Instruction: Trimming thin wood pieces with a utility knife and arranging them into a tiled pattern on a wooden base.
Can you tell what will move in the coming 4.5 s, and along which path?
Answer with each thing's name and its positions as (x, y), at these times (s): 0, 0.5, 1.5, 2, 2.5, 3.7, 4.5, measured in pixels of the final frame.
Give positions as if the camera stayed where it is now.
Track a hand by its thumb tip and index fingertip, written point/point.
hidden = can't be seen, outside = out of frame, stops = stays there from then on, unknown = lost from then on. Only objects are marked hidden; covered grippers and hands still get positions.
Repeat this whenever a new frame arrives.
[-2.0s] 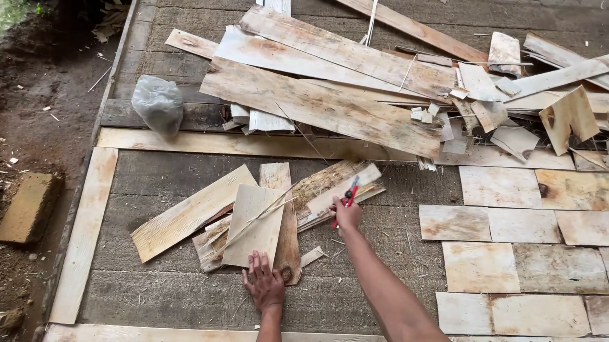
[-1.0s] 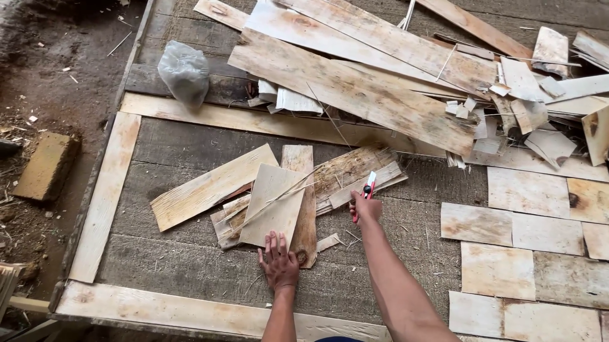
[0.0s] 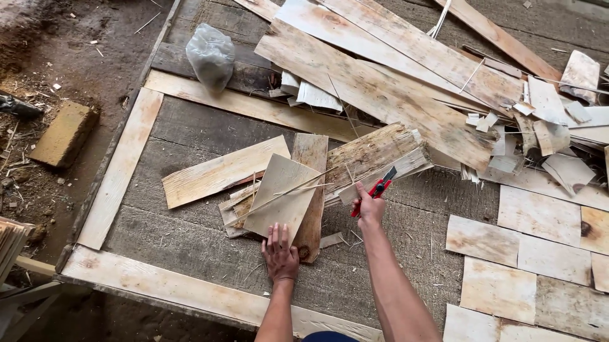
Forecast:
red utility knife: (376, 191) (382, 203) (312, 185) (367, 238) (365, 259) (440, 248) (429, 166)
pale rectangular veneer piece: (282, 199) (289, 203) (227, 202) (267, 208) (283, 238) (333, 261) (333, 261)
stack of weathered veneer strips: (330, 177) (339, 192) (268, 160) (260, 160) stops
brownish plank with a dark knot: (315, 198) (318, 210) (250, 136) (226, 169) stops
yellowish veneer plank: (226, 172) (226, 172) (175, 194) stops
short narrow veneer strip: (381, 177) (387, 195) (313, 173) (307, 168) stops
left hand: (290, 246)/(285, 224) (277, 245)/(283, 229) (189, 247)/(182, 242) (228, 242)/(222, 238) (239, 268)/(235, 263) (308, 242)/(300, 228) (310, 240)/(302, 224)
right hand: (357, 184)/(359, 193) (366, 201)/(369, 208) (298, 180)/(301, 188) (354, 249)/(355, 251) (358, 267)/(358, 267) (431, 254)/(433, 258) (430, 176)/(432, 167)

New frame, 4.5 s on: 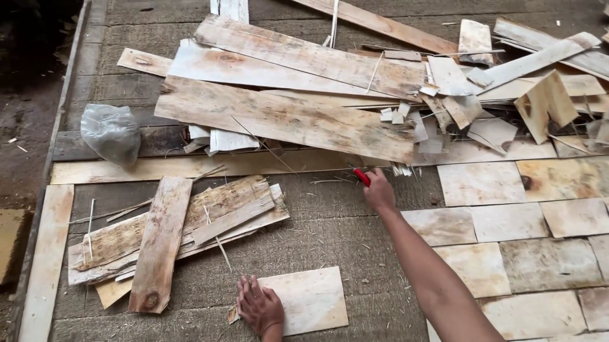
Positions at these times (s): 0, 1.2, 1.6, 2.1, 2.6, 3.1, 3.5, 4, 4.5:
red utility knife: (361, 176) (358, 181) (356, 178) (345, 179) (330, 177) (327, 178) (278, 185) (446, 171) (421, 169)
bunch of thin wood splinters: (329, 181) (329, 181) (329, 181) (326, 179) (319, 180) (317, 176) (251, 185) stops
right hand: (364, 185)/(364, 175) (369, 181)/(361, 177) (364, 184)/(359, 174) (349, 184)/(344, 174) (340, 180)/(332, 172) (335, 186)/(333, 174) (270, 196)/(271, 184) (429, 173)/(435, 173) (417, 173)/(419, 173)

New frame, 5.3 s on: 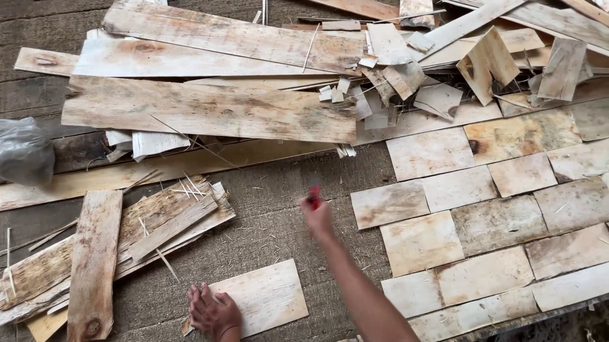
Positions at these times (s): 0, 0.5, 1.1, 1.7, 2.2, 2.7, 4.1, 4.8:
red utility knife: (314, 198) (387, 175) (362, 171) (326, 196) (309, 224) (309, 221) (345, 286) (404, 255)
pale rectangular veneer piece: (260, 298) (260, 298) (260, 298) (260, 298) (260, 298) (260, 298) (289, 293) (346, 257)
left hand: (219, 296)/(203, 285) (221, 295)/(206, 283) (221, 295)/(205, 283) (220, 295)/(205, 284) (219, 295)/(204, 283) (221, 295)/(204, 284) (258, 317)/(237, 302) (317, 281)/(298, 256)
right hand: (302, 201)/(303, 207) (379, 179)/(385, 175) (358, 176)/(357, 173) (317, 198)/(318, 201) (304, 229)/(301, 234) (302, 225)/(301, 219) (333, 298)/(339, 285) (395, 267)/(398, 260)

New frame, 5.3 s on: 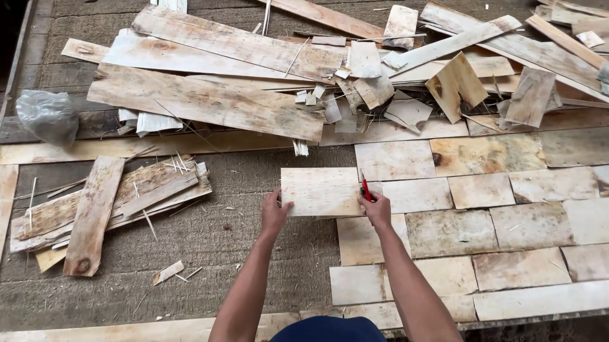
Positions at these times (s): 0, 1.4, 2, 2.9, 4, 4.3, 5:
red utility knife: (365, 190) (366, 158) (367, 159) (363, 202) (300, 269) (292, 275) (274, 273)
pale rectangular veneer piece: (321, 191) (323, 165) (324, 166) (300, 200) (246, 249) (243, 253) (226, 247)
left hand: (292, 205)/(280, 191) (293, 178)/(287, 167) (293, 178)/(287, 167) (282, 240)/(272, 233) (229, 300)/(221, 283) (222, 302)/(215, 285) (212, 280)/(204, 264)
right hand: (357, 198)/(362, 192) (358, 168)/(362, 162) (359, 169)/(362, 164) (348, 201)/(355, 199) (278, 270)/(286, 265) (267, 278)/(278, 274) (254, 274)/(262, 267)

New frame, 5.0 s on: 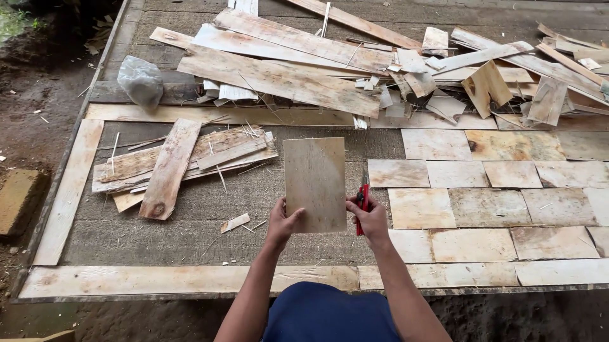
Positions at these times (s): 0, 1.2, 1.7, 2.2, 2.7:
left hand: (305, 208)/(295, 197) (290, 202)/(293, 193) (301, 211)/(288, 188) (310, 208)/(305, 187) (314, 209)/(301, 194)

